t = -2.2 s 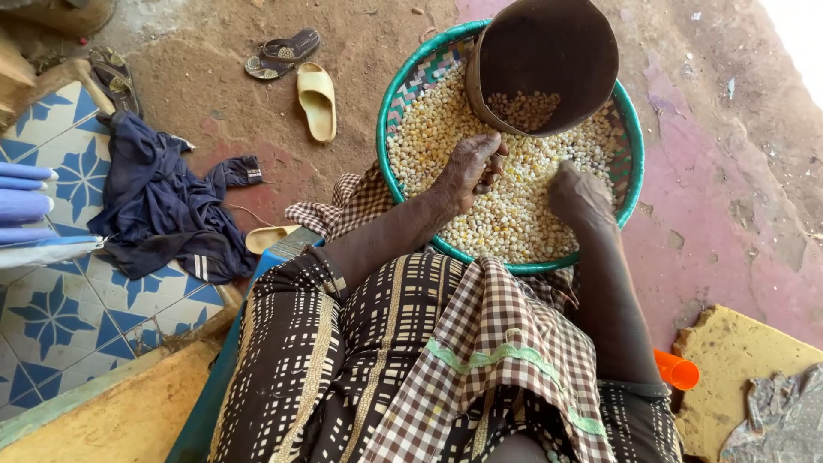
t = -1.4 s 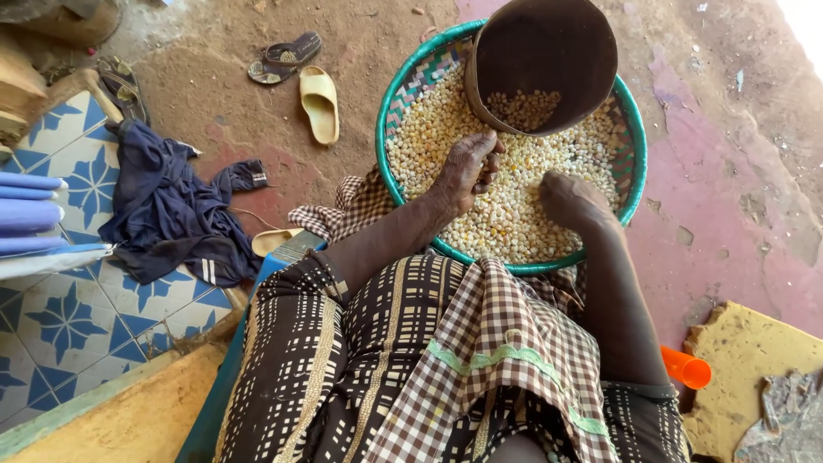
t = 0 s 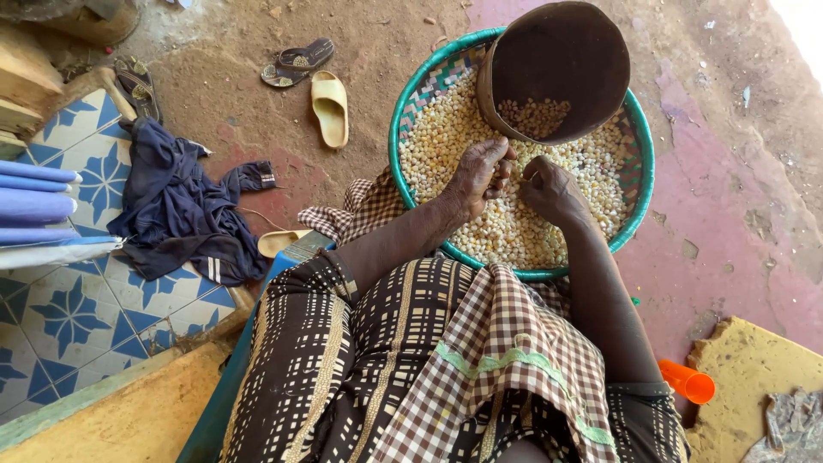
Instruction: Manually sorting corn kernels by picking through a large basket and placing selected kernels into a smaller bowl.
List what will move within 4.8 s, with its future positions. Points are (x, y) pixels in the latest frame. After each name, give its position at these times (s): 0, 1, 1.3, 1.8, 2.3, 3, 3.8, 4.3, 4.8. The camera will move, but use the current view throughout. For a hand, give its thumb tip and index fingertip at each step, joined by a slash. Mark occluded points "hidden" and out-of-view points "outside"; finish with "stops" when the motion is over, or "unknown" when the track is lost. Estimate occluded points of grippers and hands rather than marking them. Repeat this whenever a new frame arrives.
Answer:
left hand: (501, 140)/(512, 156) (499, 134)/(511, 150) (500, 135)/(511, 151) (500, 135)/(511, 152) (499, 134)/(510, 150) (500, 132)/(511, 149) (498, 129)/(509, 144) (487, 123)/(500, 138) (489, 128)/(500, 143)
right hand: (524, 188)/(527, 177) (507, 220)/(496, 208) (511, 220)/(505, 207) (508, 216)/(505, 202) (523, 197)/(518, 185) (514, 222)/(507, 215) (516, 188)/(511, 196) (486, 211)/(482, 201) (519, 190)/(512, 190)

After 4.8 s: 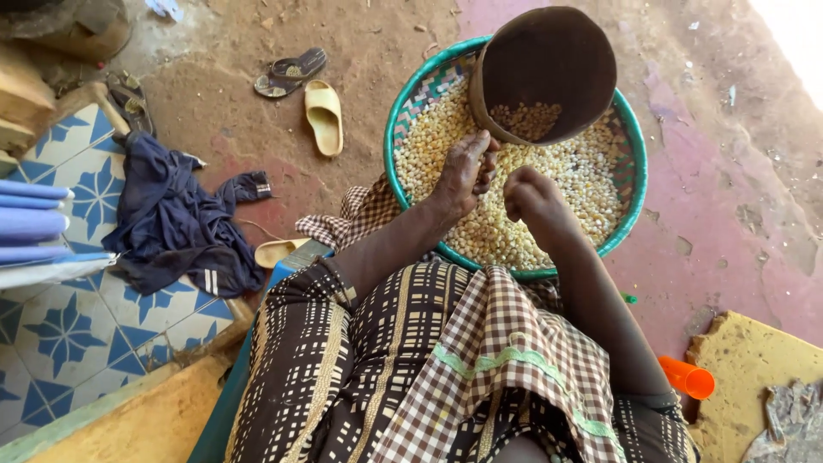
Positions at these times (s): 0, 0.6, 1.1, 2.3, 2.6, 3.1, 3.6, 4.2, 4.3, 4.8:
left hand: (482, 132)/(494, 147) (493, 142)/(504, 160) (483, 139)/(496, 155) stops
right hand: (513, 193)/(506, 193) (549, 172)/(543, 175) (529, 173)/(533, 164) (577, 197)/(569, 191) (563, 210)/(558, 204) (564, 193)/(568, 185) (532, 191)/(524, 186) (525, 202)/(523, 196) stops

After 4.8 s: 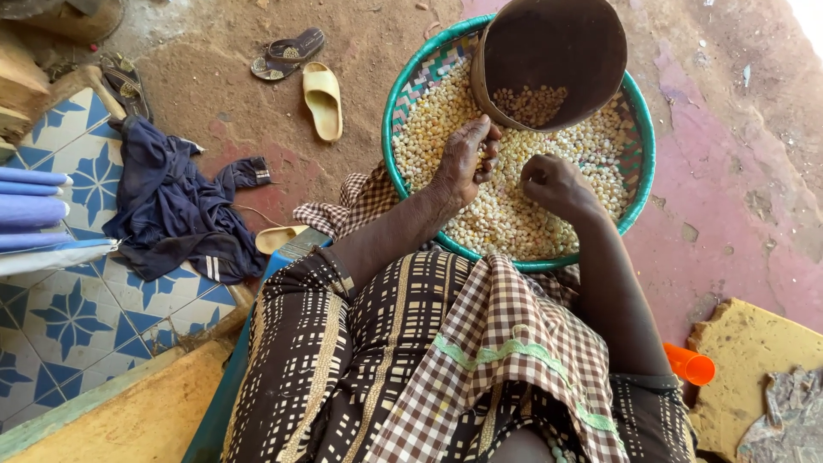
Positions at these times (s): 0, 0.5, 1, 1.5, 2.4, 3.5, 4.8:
right hand: (522, 188)/(523, 180) (554, 229)/(549, 217) (539, 243)/(537, 233) (539, 180)/(535, 174) (508, 200)/(504, 195) (520, 164)/(520, 160) (555, 184)/(554, 179)

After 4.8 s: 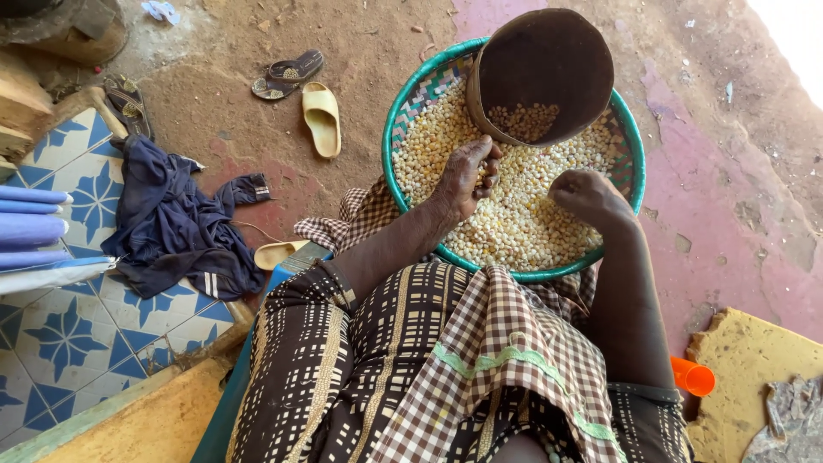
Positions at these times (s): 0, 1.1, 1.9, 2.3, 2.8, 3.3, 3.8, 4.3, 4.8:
left hand: (485, 137)/(496, 154) (501, 155)/(511, 173) (494, 147)/(506, 164) stops
right hand: (553, 198)/(552, 193) (567, 173)/(573, 163) (517, 233)/(504, 202) (586, 216)/(579, 206) (571, 186)/(564, 176) (534, 202)/(525, 190) (563, 176)/(556, 166) (551, 155)/(548, 146) (530, 159)/(541, 143)

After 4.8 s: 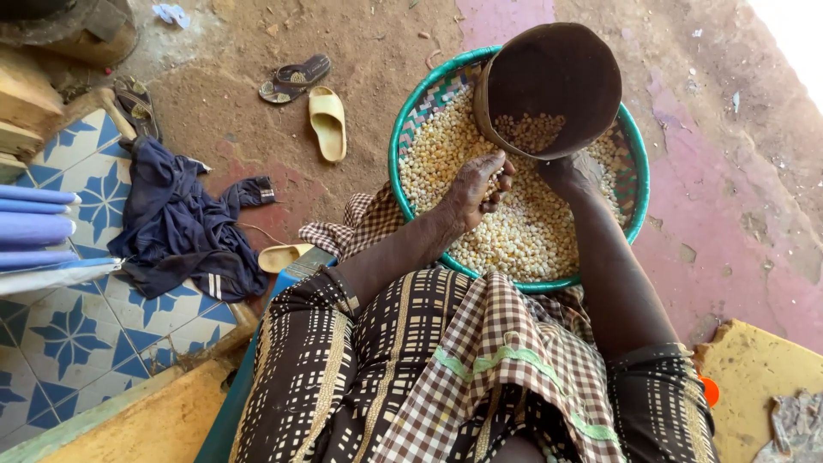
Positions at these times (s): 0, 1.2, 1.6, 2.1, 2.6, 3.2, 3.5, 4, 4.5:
handful of corn kernels: (492, 186) (495, 181) (495, 181) (495, 182) (496, 181) (507, 195) (505, 191) (498, 186) (498, 185)
left hand: (500, 152)/(510, 169) (501, 149)/(512, 166) (500, 148)/(512, 165) (500, 149)/(512, 166) (502, 148)/(512, 166) (516, 164)/(522, 186) (515, 161)/(521, 179) (508, 154)/(515, 173) (509, 153)/(516, 173)
right hand: (537, 164)/(548, 148) (538, 220)/(536, 215) (536, 224)/(538, 220) (538, 216)/(538, 213) (522, 222)/(515, 217) (575, 178)/(563, 155) (559, 178)/(549, 172) (537, 193)/(530, 194) (540, 189)/(544, 186)

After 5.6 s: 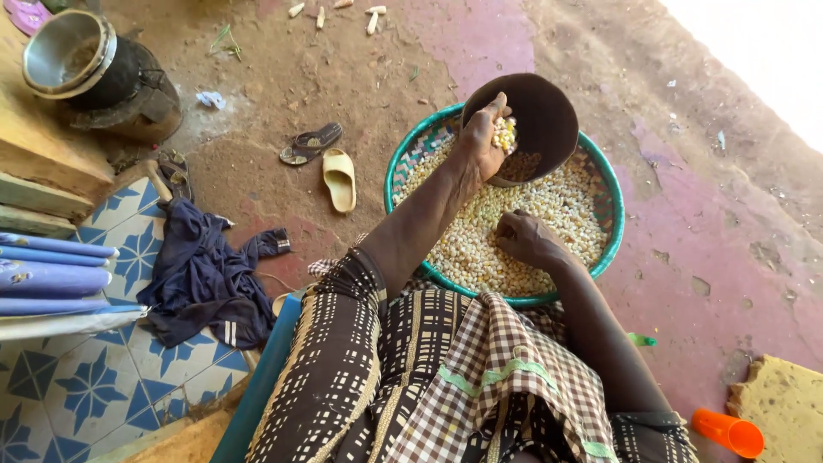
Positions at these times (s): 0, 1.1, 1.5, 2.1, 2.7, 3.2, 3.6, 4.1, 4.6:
left hand: (500, 95)/(513, 109) (474, 189)/(485, 204) (469, 186)/(482, 201) (455, 175)/(466, 188) (456, 175)/(467, 188) (461, 181)/(473, 196) (467, 183)/(476, 197) (505, 265)/(500, 266) (500, 224)/(510, 233)
right hand: (498, 245)/(499, 236) (544, 213)/(566, 212) (494, 226)/(506, 225) (539, 215)/(540, 204) (482, 264)/(476, 243) (538, 215)/(532, 207) (527, 212)/(527, 206) (565, 214)/(566, 211) (568, 209)/(566, 206)

